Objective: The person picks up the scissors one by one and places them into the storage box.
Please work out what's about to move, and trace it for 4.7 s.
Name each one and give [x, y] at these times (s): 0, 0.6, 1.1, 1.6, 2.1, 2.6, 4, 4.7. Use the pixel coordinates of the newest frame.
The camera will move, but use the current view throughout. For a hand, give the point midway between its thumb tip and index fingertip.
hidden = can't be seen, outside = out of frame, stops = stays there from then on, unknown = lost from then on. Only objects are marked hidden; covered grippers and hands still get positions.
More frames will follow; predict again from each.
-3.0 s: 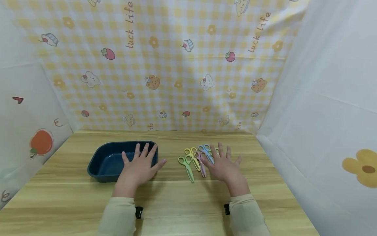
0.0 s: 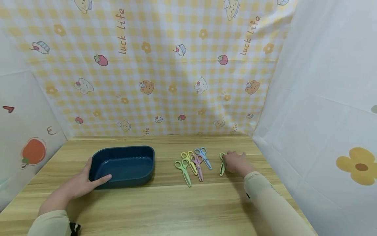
light green scissors: [223, 165] [229, 166] [228, 168] [229, 169] [229, 169] [229, 168] [220, 149] [201, 141]
right hand: [224, 163] [235, 171] [231, 175] [233, 173] [235, 176] [235, 173] [226, 153] [207, 145]

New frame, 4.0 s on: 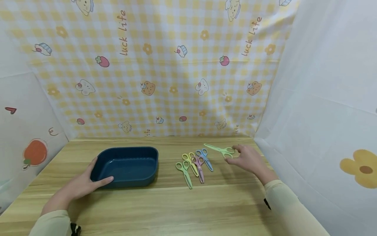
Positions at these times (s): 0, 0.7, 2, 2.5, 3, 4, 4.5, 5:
light green scissors: [221, 151] [203, 142] [164, 142] [142, 148] [125, 155] [114, 167] [114, 171] [115, 172]
right hand: [227, 154] [208, 146] [168, 146] [149, 154] [129, 162] [112, 176] [115, 179] [115, 176]

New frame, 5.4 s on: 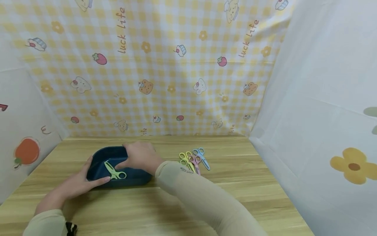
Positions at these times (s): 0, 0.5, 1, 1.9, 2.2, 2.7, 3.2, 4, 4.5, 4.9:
right hand: [115, 158] [127, 147] [149, 143] [176, 139] [179, 140] [183, 143] [190, 142] [197, 151] [198, 153] [198, 149]

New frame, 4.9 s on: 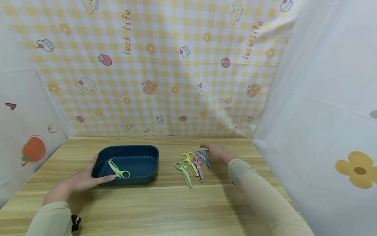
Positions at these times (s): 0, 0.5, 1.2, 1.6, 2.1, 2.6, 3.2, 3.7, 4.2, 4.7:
light blue scissors: [205, 159] [205, 158] [217, 161] [219, 163] [218, 162] [220, 163] [220, 162] [218, 152] [211, 144] [208, 140]
right hand: [201, 150] [204, 154] [222, 163] [221, 162] [221, 161] [224, 163] [225, 162] [223, 152] [217, 145] [213, 141]

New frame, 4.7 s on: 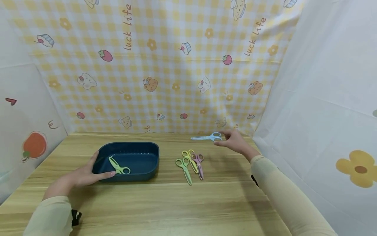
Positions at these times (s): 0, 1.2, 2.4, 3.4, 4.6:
light blue scissors: [209, 138] [170, 135] [138, 153] [136, 160] [131, 164]
right hand: [213, 139] [175, 134] [143, 157] [140, 168] [132, 168]

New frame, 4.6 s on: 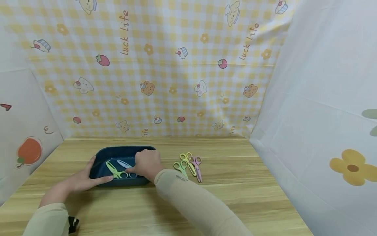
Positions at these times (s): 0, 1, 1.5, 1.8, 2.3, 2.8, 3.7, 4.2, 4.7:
pink scissors: [197, 168] [197, 168] [197, 168] [197, 168] [194, 167] [194, 168] [206, 167] stops
right hand: [130, 172] [158, 157] [180, 159] [189, 157] [193, 162] [193, 166] [210, 170] [211, 168] [213, 168]

